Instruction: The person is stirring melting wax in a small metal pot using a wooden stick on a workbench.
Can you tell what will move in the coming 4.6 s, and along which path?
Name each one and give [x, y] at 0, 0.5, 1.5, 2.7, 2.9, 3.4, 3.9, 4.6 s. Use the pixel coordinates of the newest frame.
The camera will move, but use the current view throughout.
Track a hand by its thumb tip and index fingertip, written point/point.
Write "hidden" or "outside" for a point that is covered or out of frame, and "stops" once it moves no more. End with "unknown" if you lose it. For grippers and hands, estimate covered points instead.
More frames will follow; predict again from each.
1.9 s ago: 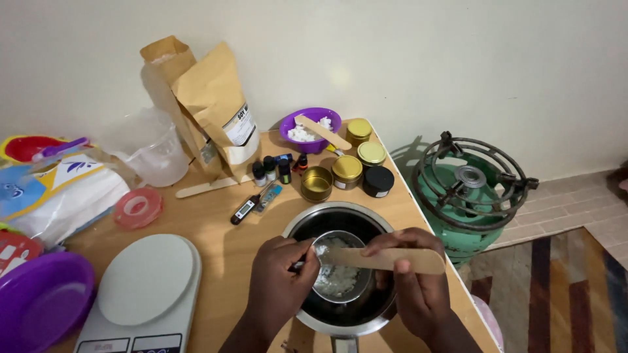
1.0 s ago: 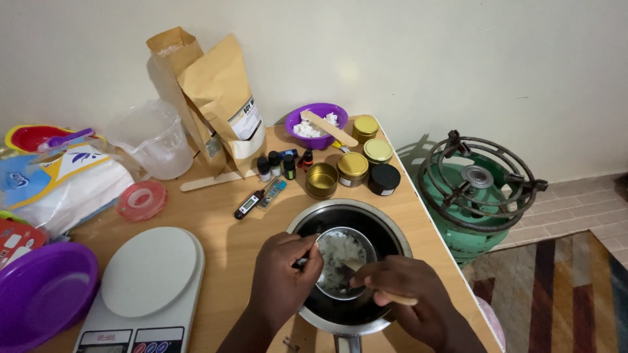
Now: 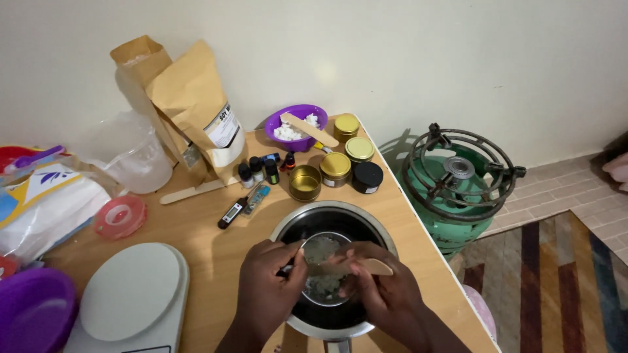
wooden stirring stick: [351, 267] [374, 267] [370, 282] [362, 268] [381, 256] [358, 289] [383, 266] [371, 283]
left hand: [300, 251]/[306, 259] [300, 252]/[306, 260] [298, 255]/[299, 272] [301, 253]/[298, 274] [300, 253]/[299, 272] [300, 253]/[294, 276] [299, 254]/[299, 270] [300, 254]/[306, 260]
right hand: [357, 262]/[344, 260] [387, 266]/[379, 253] [380, 291]/[361, 280] [372, 266]/[360, 257] [400, 255]/[388, 247] [361, 290]/[347, 287] [404, 255]/[387, 252] [374, 289]/[359, 276]

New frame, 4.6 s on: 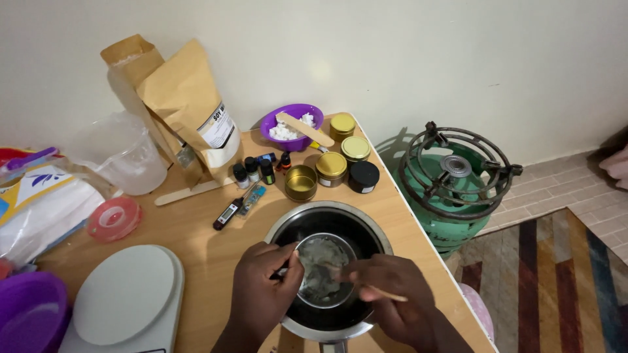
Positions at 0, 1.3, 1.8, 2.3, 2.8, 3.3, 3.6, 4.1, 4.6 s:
wooden stirring stick: [365, 284] [351, 278] [365, 277] [354, 296] [385, 261] [350, 273] [344, 302] [351, 280] [371, 279]
left hand: [294, 255]/[301, 261] [295, 254]/[295, 272] [297, 256]/[291, 275] [298, 255]/[285, 278] [298, 255]/[282, 279] [299, 256]/[288, 278] [298, 257]/[290, 275] [297, 254]/[289, 277] [296, 255]/[284, 279]
right hand: [369, 290]/[353, 277] [356, 277]/[334, 273] [375, 269]/[355, 271] [357, 299]/[339, 294] [409, 251]/[388, 250] [359, 272]/[344, 269] [349, 312]/[332, 304] [360, 286]/[340, 277] [381, 289]/[363, 275]

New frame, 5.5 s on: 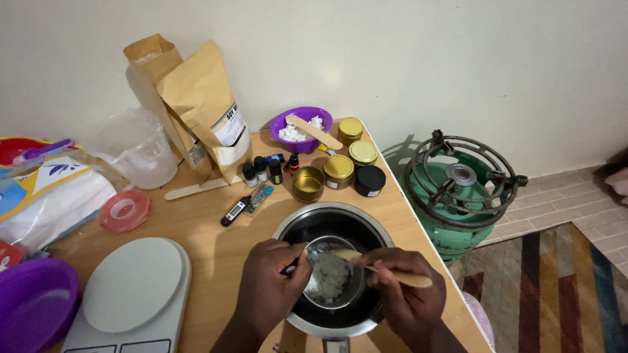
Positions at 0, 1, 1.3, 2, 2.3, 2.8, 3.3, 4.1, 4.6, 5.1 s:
wooden stirring stick: [382, 268] [363, 295] [356, 285] [368, 286] [366, 285] [375, 293] [371, 265] [380, 289] [356, 282] [368, 291]
left hand: [304, 252]/[291, 275] [304, 250]/[304, 265] [305, 250]/[298, 272] [304, 249]/[295, 270] [301, 249]/[298, 266] [299, 248]/[284, 275] [298, 249]/[284, 275] [300, 249]/[287, 273] [299, 250]/[296, 270] [300, 249]/[299, 264]
right hand: [385, 269]/[377, 266] [339, 296]/[350, 294] [336, 289]/[342, 284] [352, 281]/[352, 281] [350, 286]/[352, 261] [382, 309]/[373, 283] [385, 259]/[371, 260] [386, 311]/[374, 287] [364, 300]/[345, 288] [376, 295]/[356, 288]

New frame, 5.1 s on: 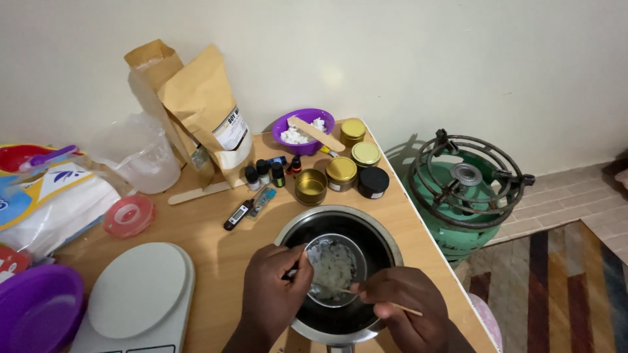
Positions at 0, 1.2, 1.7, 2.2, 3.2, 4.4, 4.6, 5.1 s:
wooden stirring stick: [373, 299] [369, 290] [374, 288] [373, 287] [396, 282] [366, 300] [362, 286] [366, 300]
left hand: [304, 255]/[303, 270] [303, 255]/[299, 278] [304, 256]/[301, 276] [304, 257]/[303, 273] [304, 255]/[313, 256] [306, 257]/[294, 282] stops
right hand: [381, 304]/[361, 296] [373, 306]/[360, 292] [387, 286]/[368, 286] [380, 295]/[364, 286] [403, 289]/[386, 274] [366, 312]/[353, 303] [379, 287]/[358, 283] [358, 320]/[360, 319]

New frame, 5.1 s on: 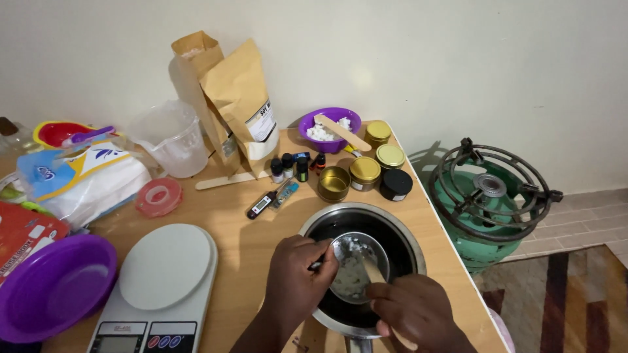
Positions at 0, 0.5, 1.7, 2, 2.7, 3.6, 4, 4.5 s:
wooden stirring stick: [386, 297] [433, 277] [395, 283] [410, 272] [400, 280] [393, 274] [417, 276] [408, 284]
right hand: [378, 316]/[378, 315] [468, 275]/[442, 274] [405, 283]/[383, 280] [435, 282]/[415, 276] [411, 285]/[389, 281] [402, 281]/[390, 276] [436, 278]/[421, 274] [405, 272]/[392, 280]

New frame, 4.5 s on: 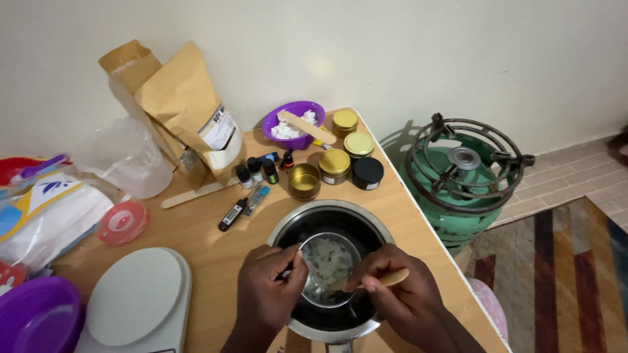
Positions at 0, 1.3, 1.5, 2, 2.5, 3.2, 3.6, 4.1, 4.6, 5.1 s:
wooden stirring stick: [371, 284] [353, 292] [349, 272] [366, 245] [384, 242] [394, 241] [359, 269] [353, 286] [342, 318] [370, 296]
right hand: [366, 274]/[356, 282] [353, 304]/[344, 286] [365, 269]/[344, 266] [395, 229]/[382, 220] [455, 216]/[404, 218] [466, 216]/[415, 222] [371, 254]/[360, 261] [359, 291]/[342, 281] [351, 329]/[338, 325] [369, 319]/[354, 303]

